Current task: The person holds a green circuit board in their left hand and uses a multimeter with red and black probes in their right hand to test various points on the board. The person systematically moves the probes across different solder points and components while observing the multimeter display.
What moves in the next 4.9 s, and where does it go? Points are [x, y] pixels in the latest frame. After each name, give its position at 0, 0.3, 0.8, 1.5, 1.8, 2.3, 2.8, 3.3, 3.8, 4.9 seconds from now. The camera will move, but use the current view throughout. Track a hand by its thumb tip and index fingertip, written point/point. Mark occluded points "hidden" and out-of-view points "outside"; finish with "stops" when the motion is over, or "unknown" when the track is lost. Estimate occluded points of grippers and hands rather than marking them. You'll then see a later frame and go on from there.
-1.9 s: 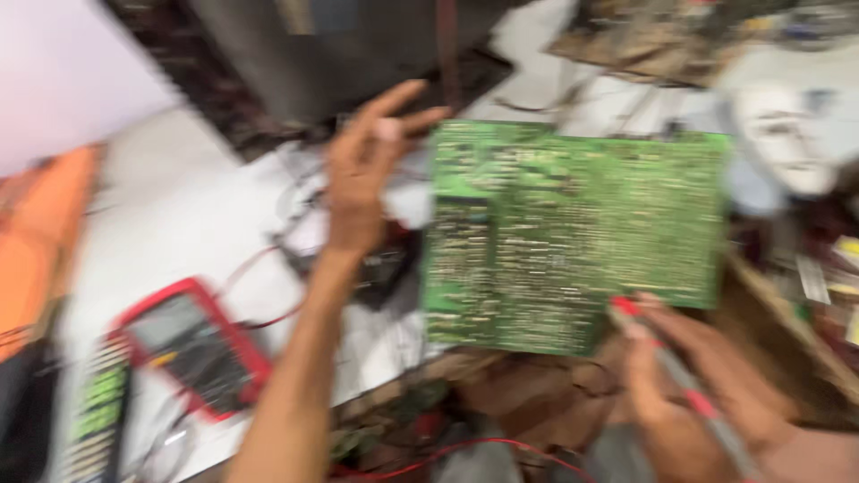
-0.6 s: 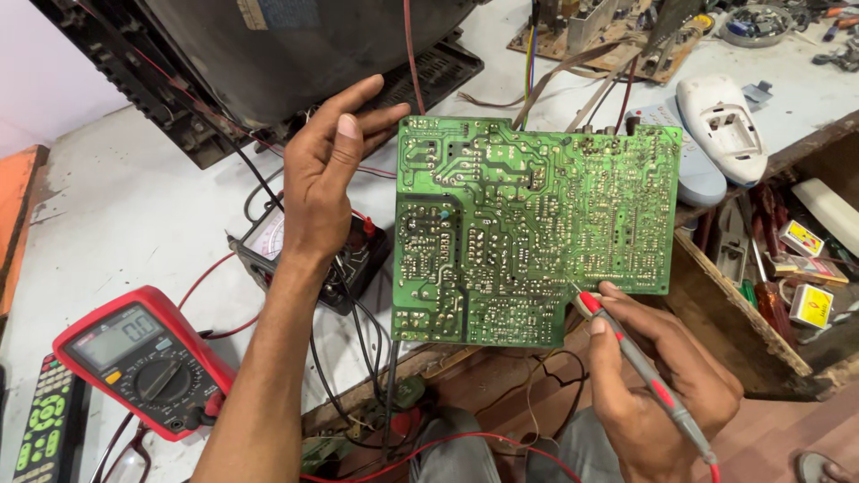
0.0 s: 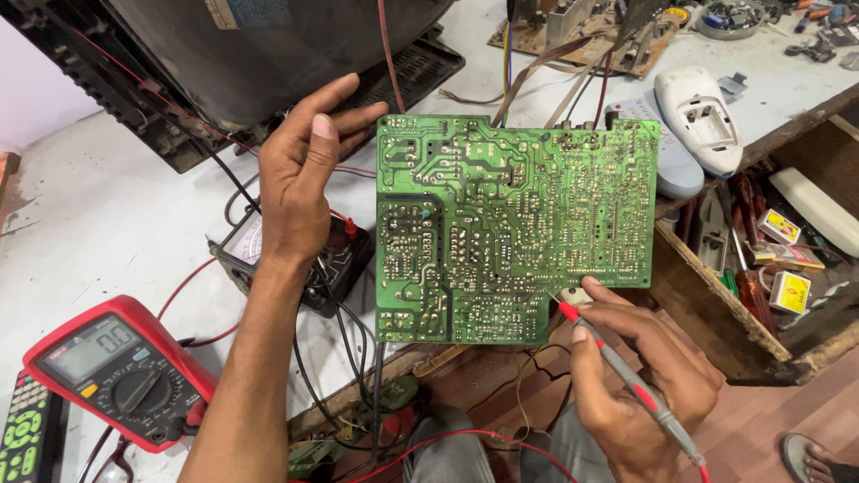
red and grey multimeter probe: [628, 377] [633, 382] [631, 401] [644, 390] [654, 384] [654, 374] [651, 361] [636, 307] [644, 368] [617, 419]
right hand: [587, 327]/[593, 306] [590, 327]/[592, 311] [586, 344]/[587, 332] [605, 333]/[612, 319] [617, 327]/[625, 312] [618, 318]/[629, 302] [617, 319]/[630, 300] [585, 307]/[591, 293] [601, 312]/[613, 296] [575, 362]/[576, 351]

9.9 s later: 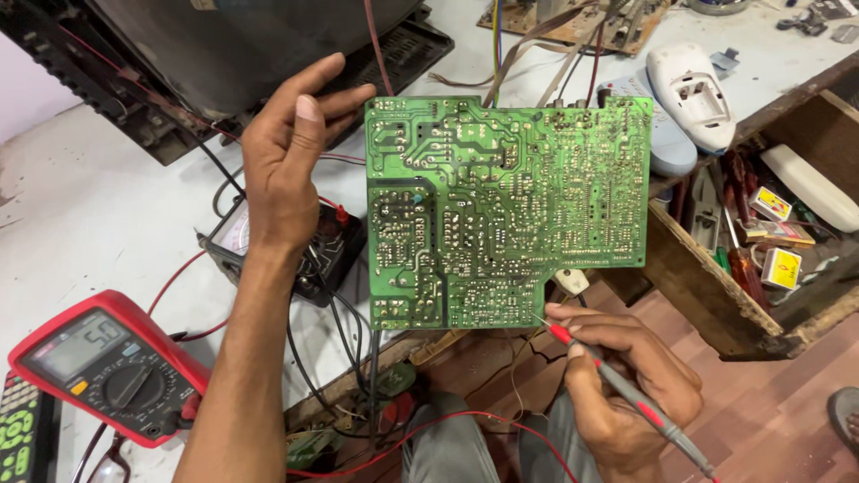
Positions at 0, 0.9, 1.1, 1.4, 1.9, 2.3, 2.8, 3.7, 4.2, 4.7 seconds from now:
red and grey multimeter probe: [627, 392] [636, 375] [635, 365] [638, 357] [641, 350] [650, 349] [657, 336] [665, 306] [678, 273] [677, 267]
right hand: [578, 341]/[580, 335] [589, 324]/[590, 319] [590, 312]/[592, 308] [596, 302]/[594, 298] [598, 297]/[597, 290] [611, 298]/[613, 290] [622, 285]/[630, 273] [631, 255]/[643, 239] [639, 226]/[643, 209] [635, 220]/[643, 202]

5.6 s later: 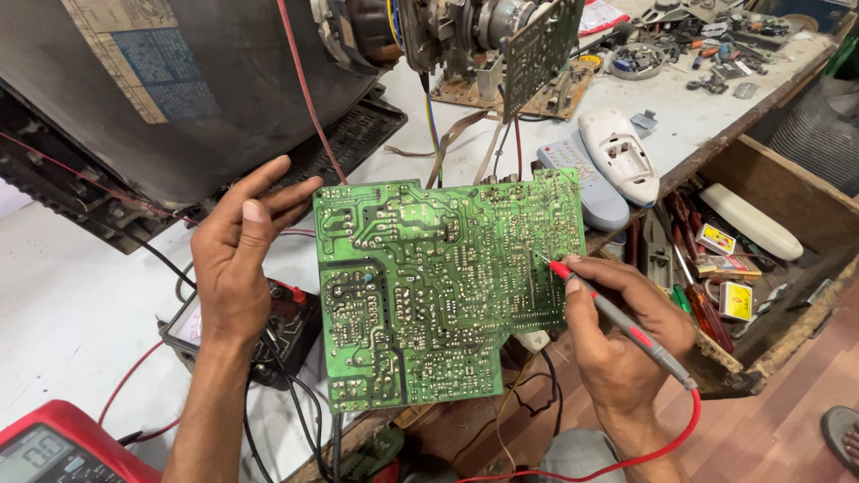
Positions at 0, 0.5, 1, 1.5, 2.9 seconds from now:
green circuit board: [451, 287] [480, 282] [453, 289] [437, 293] [436, 294]
red and grey multimeter probe: [623, 322] [636, 303] [621, 309] [604, 317] [604, 323]
left hand: [254, 197]/[283, 162] [290, 193]/[312, 156] [254, 202]/[278, 161] [235, 206]/[264, 166] [234, 206]/[265, 168]
right hand: [578, 279]/[580, 259] [602, 307]/[586, 276] unknown

